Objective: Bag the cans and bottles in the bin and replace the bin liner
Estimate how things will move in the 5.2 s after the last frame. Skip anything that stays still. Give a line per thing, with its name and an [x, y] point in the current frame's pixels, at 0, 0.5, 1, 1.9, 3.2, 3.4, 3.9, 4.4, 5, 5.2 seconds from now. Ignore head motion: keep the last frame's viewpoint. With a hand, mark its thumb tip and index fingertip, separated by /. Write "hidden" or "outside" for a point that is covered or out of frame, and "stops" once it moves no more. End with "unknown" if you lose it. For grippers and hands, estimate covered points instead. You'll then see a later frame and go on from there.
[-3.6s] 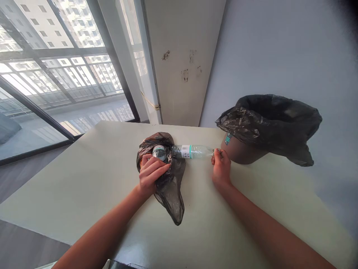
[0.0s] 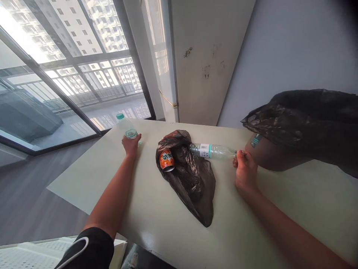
clear plastic bottle with green cap: [212, 152] [212, 151] [217, 149] [196, 144] [117, 141] stops
orange soda can: [166, 160] [166, 160] [166, 160] [166, 160] [166, 160] [166, 160] [166, 160] [167, 160] [171, 161] [158, 150]
left hand: [140, 135]/[133, 135] [144, 139]/[136, 138] [141, 137]/[130, 135] [151, 140]/[145, 129] [130, 146]/[116, 144] [130, 147]/[115, 145] [124, 143]/[115, 141] [162, 158]/[168, 147] [169, 165]/[173, 153] [163, 156]/[154, 141]
right hand: [239, 151]/[237, 159] [239, 151]/[237, 159] [247, 151]/[244, 160] [221, 160]/[221, 154] [212, 169]/[209, 166] [212, 169]/[209, 167] stops

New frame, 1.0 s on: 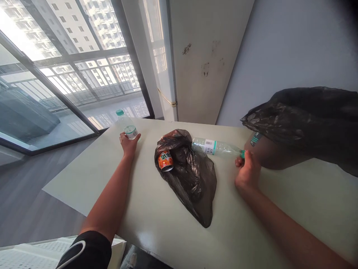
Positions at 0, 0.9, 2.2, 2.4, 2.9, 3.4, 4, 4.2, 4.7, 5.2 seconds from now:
clear plastic bottle with green cap: [216, 148] [195, 143] [114, 140] stops
orange soda can: [166, 161] [166, 161] [166, 161] [166, 161] [166, 161] [166, 160] [170, 160] [157, 149] [148, 141] [148, 138]
left hand: [140, 136]/[128, 134] [149, 140]/[143, 128] [128, 145]/[114, 144] [128, 146]/[113, 145] [121, 142]/[112, 140] [161, 158]/[167, 147] [167, 165]/[171, 152] [162, 156]/[152, 140] [153, 147]/[144, 141] [160, 149]/[155, 141]
right hand: [246, 150]/[244, 159] [220, 159]/[221, 153] [211, 168]/[208, 165] [211, 168]/[208, 166] [211, 168]/[208, 167] [210, 168]/[208, 167] [211, 170]/[208, 169] [210, 169]/[208, 168] [210, 170]/[208, 170] [213, 169]/[210, 159]

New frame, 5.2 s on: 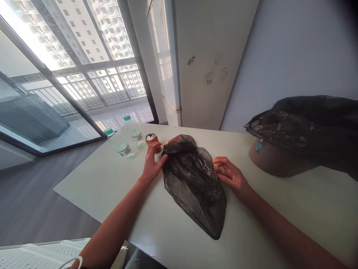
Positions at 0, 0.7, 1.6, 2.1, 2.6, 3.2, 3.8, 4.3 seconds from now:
orange soda can: hidden [193, 148] [198, 163] [201, 174] [206, 169] [203, 180] [208, 172] [206, 173]
black plastic bag: [195, 183] [202, 190] [206, 190] [213, 197] [216, 198] [215, 201] [220, 197] [220, 197]
left hand: [166, 154]/[161, 145] [172, 154]/[175, 160] [192, 160]/[190, 147] [189, 156]/[188, 153] [191, 164]/[196, 160] [188, 162]/[195, 158] [205, 188]/[204, 164] [203, 184]/[201, 164]
right hand: [218, 175]/[215, 165] [207, 182]/[202, 182] [209, 173]/[208, 158] [204, 188]/[203, 164] [219, 164]/[208, 159] [206, 194]/[201, 168] [219, 183]/[211, 162] [216, 181]/[210, 163]

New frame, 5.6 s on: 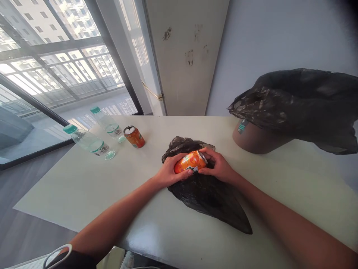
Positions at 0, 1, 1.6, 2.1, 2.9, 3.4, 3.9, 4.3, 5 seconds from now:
orange soda can: [190, 162] [190, 163] [193, 171] [194, 172] [193, 173] [194, 172] [185, 156] [156, 153] [152, 151]
left hand: [193, 173]/[192, 158] [192, 170]/[192, 159] [197, 177]/[194, 171] [198, 180]/[194, 174] [198, 179]/[192, 175] [197, 177]/[193, 173] [171, 149]/[185, 154] [158, 153]/[165, 141] [163, 153]/[158, 144]
right hand: [197, 172]/[196, 156] [197, 171]/[193, 152] [195, 188]/[193, 161] [194, 188]/[193, 169] [194, 189]/[192, 169] [193, 189]/[193, 166] [208, 165]/[200, 147] [205, 162]/[198, 152] [201, 163]/[197, 160]

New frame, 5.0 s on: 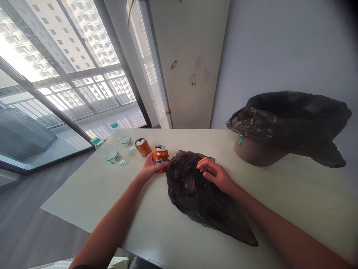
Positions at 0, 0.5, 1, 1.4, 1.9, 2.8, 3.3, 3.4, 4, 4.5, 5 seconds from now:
orange soda can: [161, 158] [133, 163] stops
black plastic bag: [201, 195] [201, 195] [201, 195] [201, 195] [201, 195] [201, 191] [185, 178] [175, 165] [186, 217] [195, 197] [186, 187]
left hand: [169, 163]/[165, 154] [142, 167]/[134, 159] [144, 164]/[136, 158] [144, 165]/[138, 159] [144, 164]/[138, 160] [160, 167]/[156, 164] [158, 157]/[152, 152] [153, 159]/[144, 156] [138, 162]/[136, 151] [160, 160]/[164, 162] [172, 134]/[172, 130]
right hand: [203, 172]/[199, 169] [202, 174]/[199, 173] [200, 175]/[199, 175] [200, 176]/[198, 175] [200, 176]/[198, 176] [210, 157]/[211, 164] [219, 155]/[219, 158] [230, 157]/[228, 158] [232, 151]/[236, 152] [220, 156]/[217, 151] [214, 166]/[213, 171]

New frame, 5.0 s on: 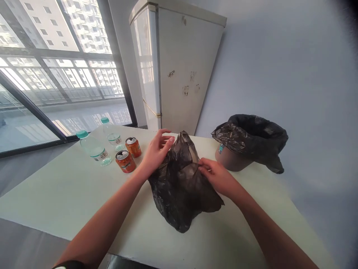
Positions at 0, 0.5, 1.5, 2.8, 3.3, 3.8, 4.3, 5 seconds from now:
black plastic bag: [182, 184] [192, 182] [187, 163] [194, 208] [215, 197] [189, 193] [192, 189] [196, 180]
left hand: [169, 138]/[167, 134] [175, 164]/[172, 169] [165, 159]/[160, 152] [197, 203]/[196, 202] [190, 195]/[188, 198] [184, 185]/[196, 205] [188, 205]/[196, 211] [188, 187]/[185, 198]
right hand: [200, 169]/[199, 173] [207, 167]/[201, 167] [204, 169]/[195, 162] unknown

